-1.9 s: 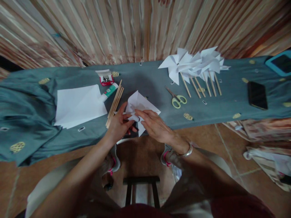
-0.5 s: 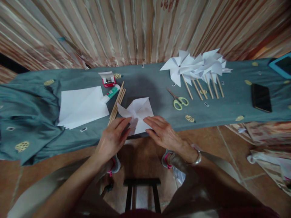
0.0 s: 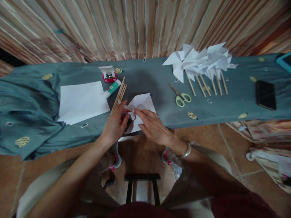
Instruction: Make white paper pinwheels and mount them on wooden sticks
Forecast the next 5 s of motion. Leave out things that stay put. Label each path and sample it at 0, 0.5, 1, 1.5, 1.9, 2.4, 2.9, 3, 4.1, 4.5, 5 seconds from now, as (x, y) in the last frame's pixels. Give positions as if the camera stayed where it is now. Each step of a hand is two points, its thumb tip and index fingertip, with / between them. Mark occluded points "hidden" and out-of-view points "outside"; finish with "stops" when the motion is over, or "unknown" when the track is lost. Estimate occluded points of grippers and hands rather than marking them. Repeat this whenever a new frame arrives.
left hand: (129, 116)/(128, 101) (131, 114)/(132, 103) (131, 114)/(129, 102) (142, 130)/(142, 124) (141, 129)/(144, 125) (138, 130)/(142, 127) (137, 131)/(143, 122) (138, 132)/(144, 122) (139, 129)/(142, 124) stops
right hand: (140, 124)/(133, 110) (140, 123)/(132, 111) (140, 123)/(132, 111) (157, 111)/(152, 101) (158, 114)/(151, 108) (150, 121)/(146, 120) (147, 118)/(145, 120) (146, 117)/(145, 119) (144, 119)/(141, 120) (144, 119)/(140, 119) (144, 119)/(136, 116)

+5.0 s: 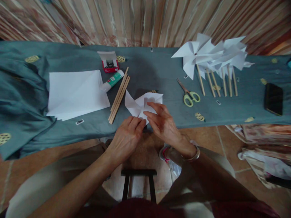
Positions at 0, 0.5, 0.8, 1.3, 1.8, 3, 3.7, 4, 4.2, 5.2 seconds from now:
white paper pinwheel: (143, 108) (142, 108) (142, 108) (142, 108) (145, 109) (141, 106) (141, 105) (139, 106) stops
left hand: (142, 129)/(147, 123) (142, 129)/(146, 122) (142, 128)/(146, 123) (142, 128)/(145, 123) (140, 129)/(145, 121) (143, 128)/(149, 121) (134, 125)/(140, 121) (132, 126)/(139, 121) (133, 127)/(140, 122) (138, 126)/(143, 122)
right hand: (150, 118)/(140, 115) (149, 119)/(139, 113) (149, 119)/(139, 114) (150, 117)/(141, 113) (167, 101)/(162, 91) (172, 111)/(169, 101) (163, 115)/(153, 111) (157, 118)/(151, 112) (154, 117)/(149, 113) (147, 117)/(145, 116)

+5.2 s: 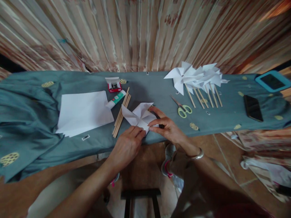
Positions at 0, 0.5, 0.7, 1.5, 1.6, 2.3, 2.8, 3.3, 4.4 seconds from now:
left hand: (141, 138)/(145, 134) (142, 137)/(147, 129) (142, 135)/(146, 130) (141, 133)/(146, 130) (141, 133)/(146, 130) (141, 134)/(145, 130) (141, 134)/(146, 130) (141, 134)/(145, 130) (134, 128)/(124, 115)
right hand: (149, 129)/(146, 128) (148, 125)/(146, 125) (147, 124)/(146, 126) (148, 123)/(146, 124) (149, 124)/(145, 125) (149, 126)/(140, 122) (148, 126)/(140, 122) (147, 126)/(139, 123) (145, 123)/(140, 122)

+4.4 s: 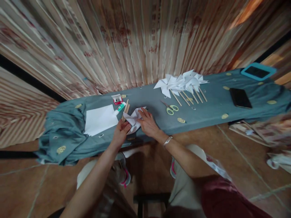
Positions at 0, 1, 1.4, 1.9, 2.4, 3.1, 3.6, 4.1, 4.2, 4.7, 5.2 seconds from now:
white paper pinwheel: (135, 120) (137, 118) (137, 116) (134, 114) (133, 113) (139, 113) (141, 114) (141, 114) (140, 114) (144, 115) (148, 116)
left hand: (132, 125)/(125, 118) (143, 120)/(137, 112) (142, 118)/(137, 112) (138, 116)/(134, 112) (136, 113)/(134, 110) (143, 115)/(139, 110) (144, 116)/(139, 107) (143, 116)/(139, 107) (143, 115)/(139, 108) (145, 116)/(140, 109) (149, 119)/(145, 113)
right hand: (140, 122)/(138, 122) (142, 123)/(138, 120) (144, 122)/(138, 117) (144, 122)/(136, 116) (145, 122)/(135, 115) (148, 120)/(141, 115) (148, 119)/(142, 116) (147, 118)/(142, 116) (146, 117)/(142, 116) (150, 115)/(153, 103) (147, 120)/(149, 114)

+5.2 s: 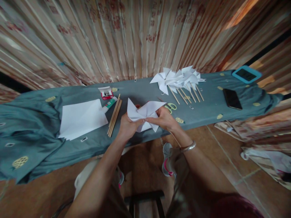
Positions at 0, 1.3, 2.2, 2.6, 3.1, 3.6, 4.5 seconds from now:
white paper pinwheel: (145, 116) (144, 116) (139, 114) (136, 112) (134, 110) (145, 114) (143, 115)
left hand: (146, 119)/(141, 111) (145, 119)/(141, 111) (141, 118)/(135, 109) (138, 113)/(133, 108) (136, 111)/(131, 107) (146, 114)/(144, 109) (144, 117)/(143, 111)
right hand: (144, 120)/(145, 113) (144, 118)/(143, 113) (138, 116)/(137, 111) (140, 113)/(139, 104) (150, 96)/(151, 93) (110, 97)/(109, 100) (104, 93)/(103, 96)

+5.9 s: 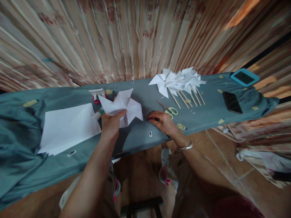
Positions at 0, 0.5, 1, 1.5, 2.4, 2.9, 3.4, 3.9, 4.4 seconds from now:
white paper pinwheel: (124, 110) (123, 109) (122, 110) (122, 110) (135, 113) (134, 114) (135, 114) stops
left hand: (128, 109)/(122, 108) (127, 110)/(122, 109) (125, 110)/(119, 106) (126, 111)/(120, 108) (137, 115)/(133, 108) (137, 116)/(133, 108) (138, 117)/(133, 109) (137, 117)/(134, 109) (137, 117)/(133, 107)
right hand: (150, 120)/(147, 120) (149, 118)/(147, 118) (150, 119)/(147, 120) (148, 117)/(145, 118) (140, 116)/(139, 116) (140, 116)/(139, 115) (141, 116)/(140, 116) (140, 117)/(139, 117) (138, 118)/(146, 97)

